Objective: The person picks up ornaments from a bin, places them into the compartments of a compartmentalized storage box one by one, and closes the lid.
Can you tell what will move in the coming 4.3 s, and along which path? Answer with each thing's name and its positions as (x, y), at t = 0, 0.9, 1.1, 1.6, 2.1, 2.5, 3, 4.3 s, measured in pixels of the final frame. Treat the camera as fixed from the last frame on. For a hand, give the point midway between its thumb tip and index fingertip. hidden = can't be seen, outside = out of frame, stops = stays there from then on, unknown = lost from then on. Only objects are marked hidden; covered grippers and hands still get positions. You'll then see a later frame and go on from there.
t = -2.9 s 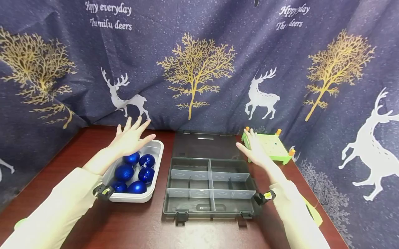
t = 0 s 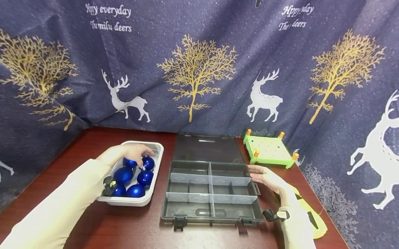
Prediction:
shiny blue ball ornament: (148, 163) (148, 162) (148, 162) (147, 161) (144, 152) (148, 144) (166, 135) (229, 154)
left hand: (145, 162) (146, 165) (146, 165) (146, 163) (145, 154) (148, 144) (166, 135) (230, 155)

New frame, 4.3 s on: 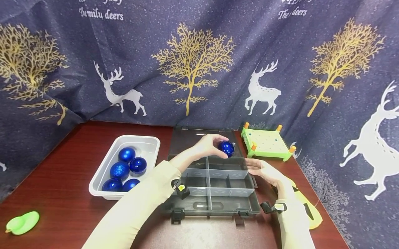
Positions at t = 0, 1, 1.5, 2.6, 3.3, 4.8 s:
shiny blue ball ornament: (226, 149) (227, 161) (226, 163) (224, 165) stops
left hand: (227, 149) (228, 163) (228, 165) (228, 164) (198, 138) (135, 152)

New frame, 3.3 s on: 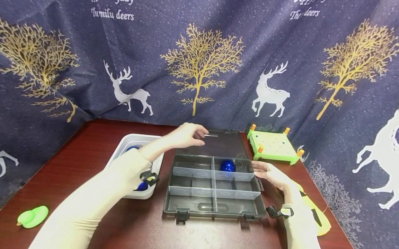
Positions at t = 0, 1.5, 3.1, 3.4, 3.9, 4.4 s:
matte blue ball ornament: (133, 150) (133, 150) hidden (134, 147) (136, 140) (149, 135)
left hand: (205, 139) (142, 151) unknown

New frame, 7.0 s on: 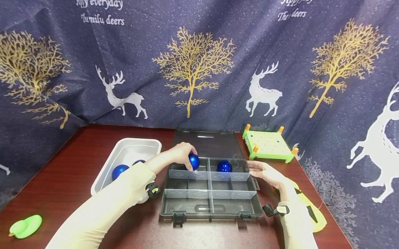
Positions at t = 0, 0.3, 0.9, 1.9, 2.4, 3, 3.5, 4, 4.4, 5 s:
left hand: (193, 163) (193, 164) (193, 165) (191, 160) (175, 148) (149, 147) (144, 156) (142, 164) (141, 165) (142, 167)

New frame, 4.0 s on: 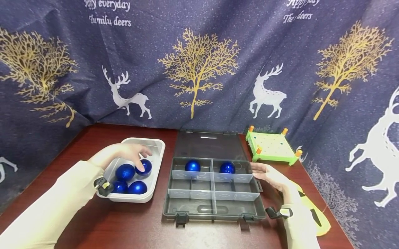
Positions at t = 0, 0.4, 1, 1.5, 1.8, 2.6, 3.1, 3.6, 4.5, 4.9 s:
shiny blue ball ornament: (143, 167) (144, 167) (144, 167) (144, 166) (144, 167) (152, 152) (171, 141) (197, 142) (243, 171) (245, 175)
left hand: (146, 163) (145, 164) (146, 167) (145, 168) (144, 167) (153, 152) (170, 140) (199, 142) (244, 173) (247, 178)

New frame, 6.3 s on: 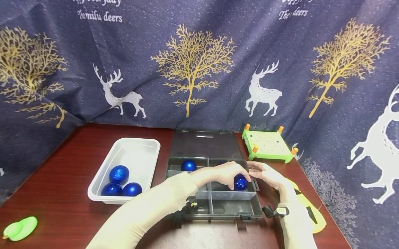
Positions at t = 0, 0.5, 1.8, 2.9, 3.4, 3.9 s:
left hand: (241, 186) (242, 187) (242, 184) (198, 160) (170, 154) (148, 157)

